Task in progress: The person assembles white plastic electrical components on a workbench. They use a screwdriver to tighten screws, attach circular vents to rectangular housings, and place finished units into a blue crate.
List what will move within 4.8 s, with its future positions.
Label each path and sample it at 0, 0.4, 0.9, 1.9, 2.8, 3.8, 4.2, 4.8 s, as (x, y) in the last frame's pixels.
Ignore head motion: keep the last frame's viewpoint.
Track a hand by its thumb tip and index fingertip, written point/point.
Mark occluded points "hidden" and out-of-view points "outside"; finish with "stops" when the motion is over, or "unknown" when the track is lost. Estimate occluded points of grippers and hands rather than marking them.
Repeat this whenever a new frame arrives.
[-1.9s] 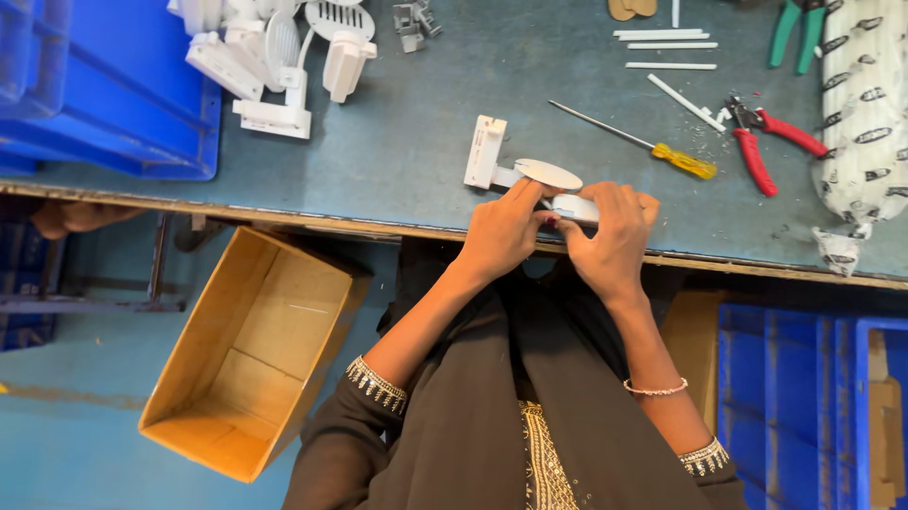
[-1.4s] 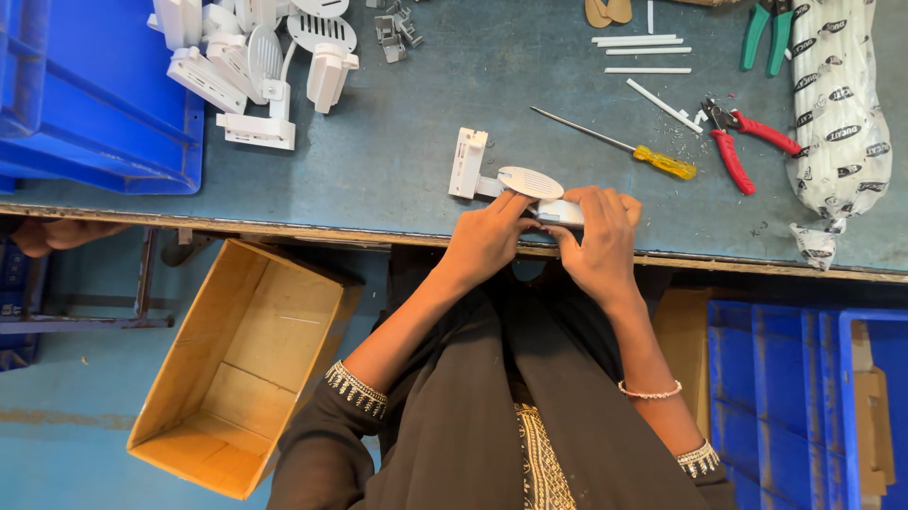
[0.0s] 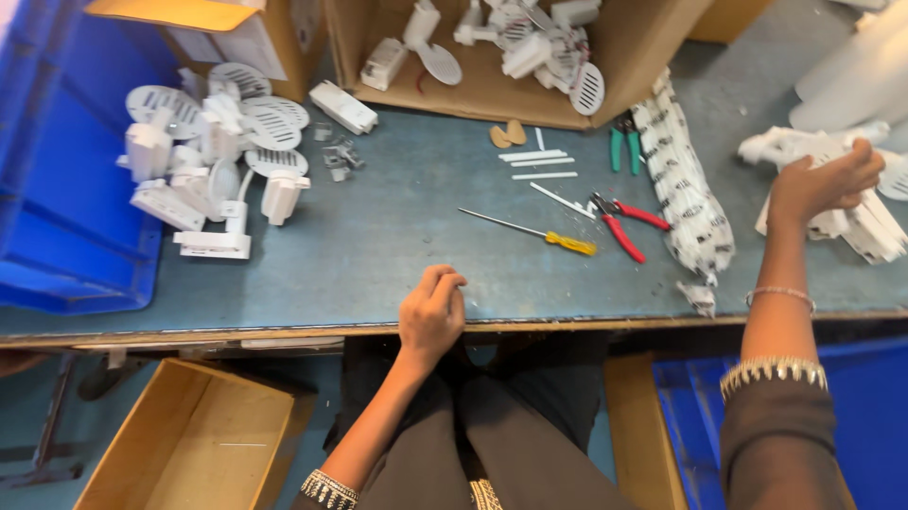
white vented fixture with attached driver: (812, 150) (767, 151) stops
white fixture with round vent: (281, 183) (281, 183) (281, 183) (294, 178) (410, 263) (405, 242) (397, 233) (397, 242)
white rectangular driver box: (343, 108) (343, 108) (329, 105) (484, 257) (529, 249) stops
left hand: (454, 287)/(460, 282) (458, 288)/(463, 283) (457, 289)/(460, 282) (308, 204)/(286, 173) (389, 266)/(403, 249) (415, 257)/(397, 240) (417, 254)/(389, 226) (453, 258)/(455, 243)
right hand: (803, 160)/(838, 138) (522, 125)/(525, 103) (354, 120)/(353, 92) (524, 267)/(490, 243) (494, 262)/(493, 251) (473, 250)/(492, 220) (464, 254)/(477, 226) (466, 255)/(480, 226)

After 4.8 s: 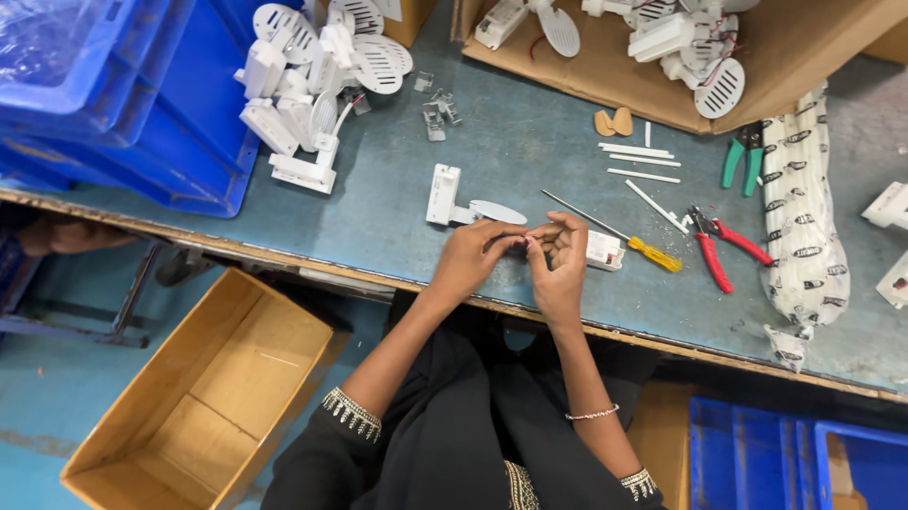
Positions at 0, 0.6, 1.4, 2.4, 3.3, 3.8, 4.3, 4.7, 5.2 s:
white fixture with round vent: (465, 208) (454, 208) (449, 205) (458, 208) (472, 214) (484, 220) stops
yellow-handled screwdriver: (633, 242) (633, 242) (633, 242) (633, 242) (663, 222) (766, 222) (706, 258) (683, 263) (682, 262)
left hand: (516, 239)/(521, 225) (507, 240)/(514, 227) (508, 233)/(511, 224) (516, 240)/(517, 226) (529, 247)/(530, 234) (547, 251)/(543, 246) stops
right hand: (529, 239)/(551, 215) (524, 244)/(522, 235) (525, 245)/(524, 241) (538, 244)/(546, 225) (680, 242)/(698, 230) (837, 237)/(791, 221) (794, 227)/(724, 282) (767, 237)/(706, 276) (783, 234)/(707, 279)

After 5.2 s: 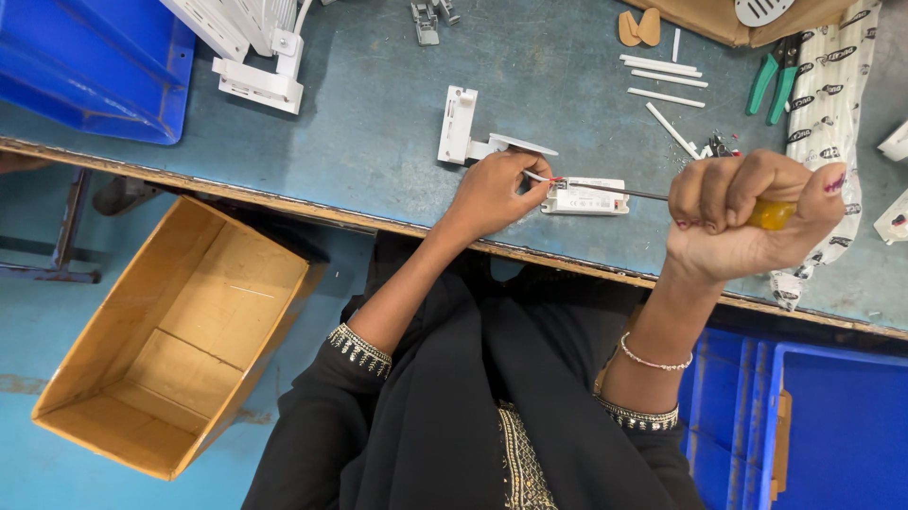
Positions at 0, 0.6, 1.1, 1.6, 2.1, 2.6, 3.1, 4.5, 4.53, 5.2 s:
yellow-handled screwdriver: (717, 207) (703, 198) (683, 186) (686, 188) (701, 200) (696, 194) (696, 186) (678, 165) stops
left hand: (547, 186)/(545, 179) (546, 187)/(543, 181) (549, 192)/(545, 184) (556, 187)/(551, 180) (554, 190)/(549, 180) (553, 189)/(548, 179) (556, 185)/(549, 177) (549, 184)/(559, 163) (549, 184)/(559, 164) (549, 187)/(551, 178)
right hand: (854, 181)/(742, 229) (836, 165)/(733, 219) (784, 139)/(705, 204) (781, 139)/(706, 201) (819, 164)/(732, 214) (812, 159)/(729, 210) (809, 142)/(731, 200) (770, 98)/(707, 168) (770, 97)/(706, 167) (776, 104)/(711, 171)

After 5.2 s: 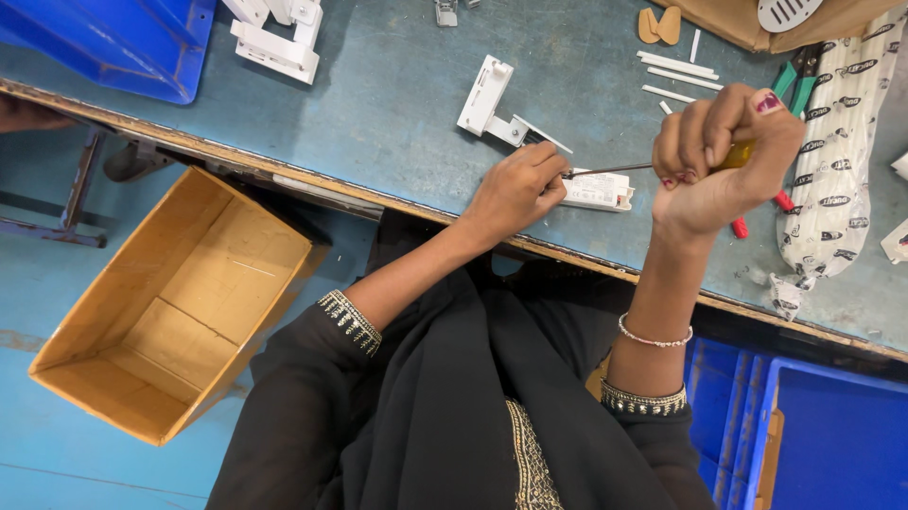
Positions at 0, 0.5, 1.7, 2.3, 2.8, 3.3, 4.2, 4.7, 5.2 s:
white rectangular driver box: (594, 191) (594, 191) (594, 191) (594, 191) (594, 191) (594, 191) (575, 199) (566, 195) (563, 193)
yellow-handled screwdriver: (695, 160) (698, 163) (756, 187) (684, 180) (675, 179) stops
small clear terminal cover: (445, 11) (445, 11) (445, 11) (447, 4) (578, 191) (577, 185) (565, 186) (557, 186) (549, 181)
left hand: (559, 179)/(561, 170) (558, 182)/(560, 170) (550, 180)/(554, 171) (445, 5)/outside (546, 190)/(553, 180) (538, 201)/(545, 182) (534, 176)/(544, 154) stops
right hand: (793, 102)/(723, 167) (795, 109)/(727, 168) (850, 183)/(802, 201) (680, 203)/(685, 206) (605, 206)/(600, 182) (591, 194)/(600, 164) (580, 195)/(589, 167) (561, 193)/(568, 167) (566, 188)/(568, 168)

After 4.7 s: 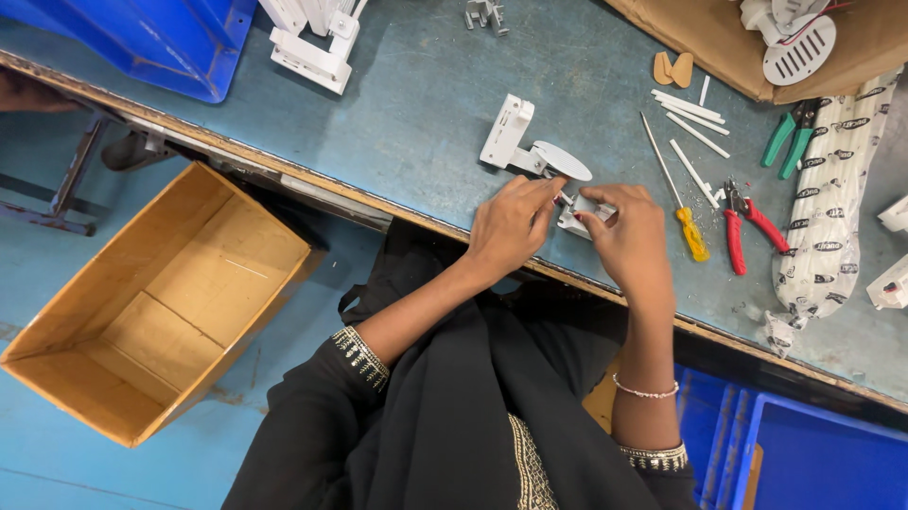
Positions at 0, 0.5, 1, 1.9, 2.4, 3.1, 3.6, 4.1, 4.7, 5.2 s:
white fixture with round vent: (528, 152) (525, 147) (531, 152) (537, 164) (545, 162) (545, 163) (563, 165) (857, 222) outside outside
white rectangular driver box: (587, 220) (585, 222) (584, 224) (587, 233) (591, 232) (588, 231) (593, 229) (907, 249) hidden hidden
left hand: (551, 200)/(563, 177) (548, 203)/(560, 177) (567, 214)/(572, 189) (568, 238)/(566, 214) (570, 231)/(574, 212) (558, 231)/(564, 213) (566, 225)/(576, 206) (466, 161)/(470, 161) (488, 178)/(487, 176) (494, 179)/(490, 177)
right hand: (577, 216)/(585, 192) (582, 212)/(584, 193) (576, 225)/(586, 205) (564, 244)/(589, 222) (567, 242)/(589, 223) (573, 243)/(588, 220) (576, 234)/(588, 218) (861, 238)/outside outside (739, 74)/(744, 47)

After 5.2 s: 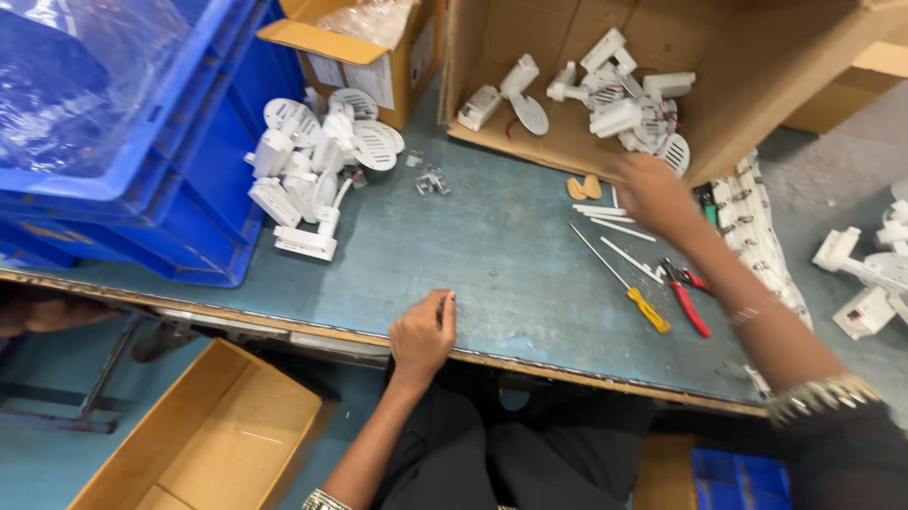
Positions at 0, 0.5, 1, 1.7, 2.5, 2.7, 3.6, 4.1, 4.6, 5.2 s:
white rectangular driver box: (480, 106) (479, 125) (504, 147) (540, 276) (596, 299) (596, 299) (596, 299) (596, 299) (584, 298) (567, 324)
white fixture with round vent: (524, 96) (524, 96) (506, 100) (516, 145) stops
white fixture with round vent: (312, 227) (312, 227) (312, 227) (321, 225) (465, 287) stops
left hand: (450, 296)/(449, 296) (448, 298)/(445, 299) (447, 293)/(444, 294) (366, 181)/(355, 171) (528, 298)/(527, 286) (530, 301)/(530, 289) (531, 308)/(532, 294) stops
right hand: (617, 186)/(612, 169) (470, 109)/(483, 96) (497, 161)/(497, 134) (550, 301)/(529, 287) (544, 307)/(546, 296) (547, 303)/(550, 299) (548, 307)/(549, 301) (536, 307)/(537, 298) (581, 310)/(595, 277) (575, 341)/(573, 310)

